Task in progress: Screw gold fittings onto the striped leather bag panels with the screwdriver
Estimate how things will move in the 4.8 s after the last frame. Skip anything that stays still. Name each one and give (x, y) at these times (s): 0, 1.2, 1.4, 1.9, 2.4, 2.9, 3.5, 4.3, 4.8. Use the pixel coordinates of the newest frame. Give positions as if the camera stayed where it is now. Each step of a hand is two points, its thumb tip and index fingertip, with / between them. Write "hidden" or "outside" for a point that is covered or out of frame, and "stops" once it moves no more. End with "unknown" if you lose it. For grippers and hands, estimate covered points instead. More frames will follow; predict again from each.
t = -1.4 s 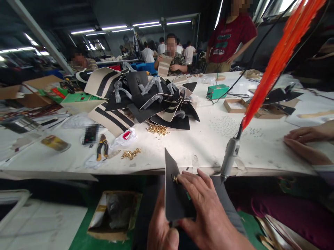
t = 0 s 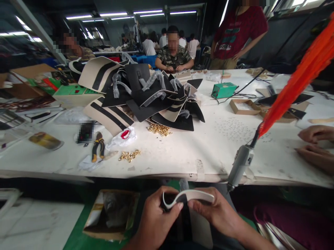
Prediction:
black and beige striped bag panel: (188, 212) (185, 197) (185, 191) (185, 178) (186, 175) (179, 182) (183, 187) (183, 202) (182, 201)
left hand: (180, 202)/(180, 198) (180, 169)/(182, 159) (180, 169)/(183, 164) (179, 169)/(181, 163) (179, 169)/(181, 163) (181, 172)/(182, 164) (182, 169)/(182, 163) (186, 172)/(184, 165) (186, 172)/(184, 164)
right hand: (189, 204)/(183, 205) (187, 168)/(185, 168) (187, 168)/(185, 167) unknown

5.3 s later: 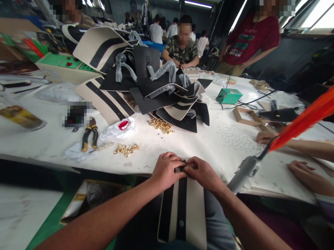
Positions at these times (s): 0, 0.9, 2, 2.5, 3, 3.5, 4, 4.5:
black and beige striped bag panel: (183, 207) (185, 201) (182, 200) (182, 203) (182, 207) (186, 206) (192, 231) outside
gray electric screwdriver: (243, 174) (237, 170) (215, 152) (207, 150) (216, 148) (231, 173) (241, 177) (241, 177)
small silver screw: (185, 164) (184, 170) (185, 170) (185, 170) (185, 170) (184, 171) hidden hidden
left hand: (187, 175)/(187, 165) (186, 175)/(187, 166) (187, 175)/(186, 168) (186, 173)/(186, 167) (188, 177)/(186, 168) (187, 177)/(184, 155) (195, 202)/(199, 201) (120, 231)/outside
right hand: (186, 169)/(187, 167) (228, 167)/(227, 169) (189, 155)/(194, 159) (183, 156)/(188, 160) (194, 152)/(194, 156) (223, 176)/(222, 175) (213, 207)/(223, 186) outside

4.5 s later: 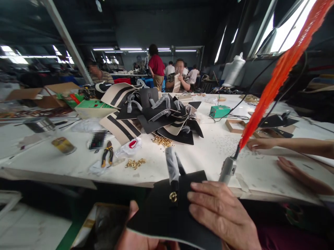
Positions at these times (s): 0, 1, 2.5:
black and beige striped bag panel: (172, 212) (172, 189) (181, 191)
gold fitting: (173, 197) (186, 197) (176, 171)
left hand: (135, 198)/(162, 221) (174, 194)/(175, 193) (170, 201)/(174, 191)
right hand: (204, 230)/(188, 212) (187, 199)/(189, 201) (194, 184)/(191, 183)

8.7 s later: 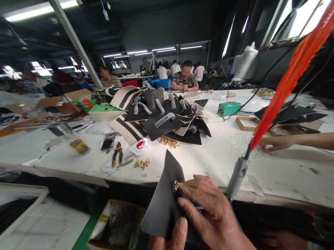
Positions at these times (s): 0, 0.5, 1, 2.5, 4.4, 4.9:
black and beige striped bag panel: (167, 198) (165, 209) outside (187, 194) (188, 190) (185, 196)
gold fitting: (176, 185) (168, 188) (183, 235) hidden hidden hidden
right hand: (182, 203)/(175, 190) (177, 228)/(170, 188) outside/(186, 237) (190, 170)/(192, 174) (254, 162)/(251, 163) unknown

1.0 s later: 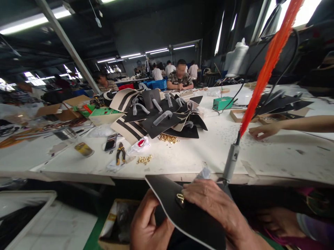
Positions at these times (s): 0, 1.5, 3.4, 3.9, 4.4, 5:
black and beige striped bag panel: (188, 212) (187, 181) (188, 178) (185, 184) (185, 185) (183, 186)
right hand: (199, 219)/(182, 198) (189, 161)/(190, 165) (245, 149)/(243, 150) unknown

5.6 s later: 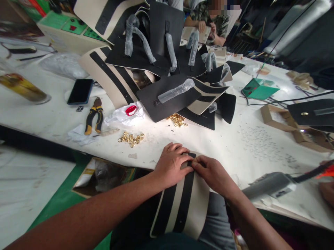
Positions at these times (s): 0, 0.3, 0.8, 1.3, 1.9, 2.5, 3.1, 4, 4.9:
black and beige striped bag panel: (181, 197) (181, 196) (182, 196) (183, 201) (183, 200) (183, 196) (183, 196) (183, 198) (187, 208)
gray electric screwdriver: (268, 187) (268, 187) (268, 187) (268, 187) (264, 187) (263, 158) (242, 154) (220, 153) (273, 200)
right hand: (192, 163)/(197, 171) (192, 161)/(195, 168) (192, 162)/(194, 166) (195, 161)/(194, 165) (245, 184)/(247, 185) (216, 149)/(216, 157) (205, 149)/(206, 159) (192, 153)/(197, 160) (260, 213)/(293, 203)

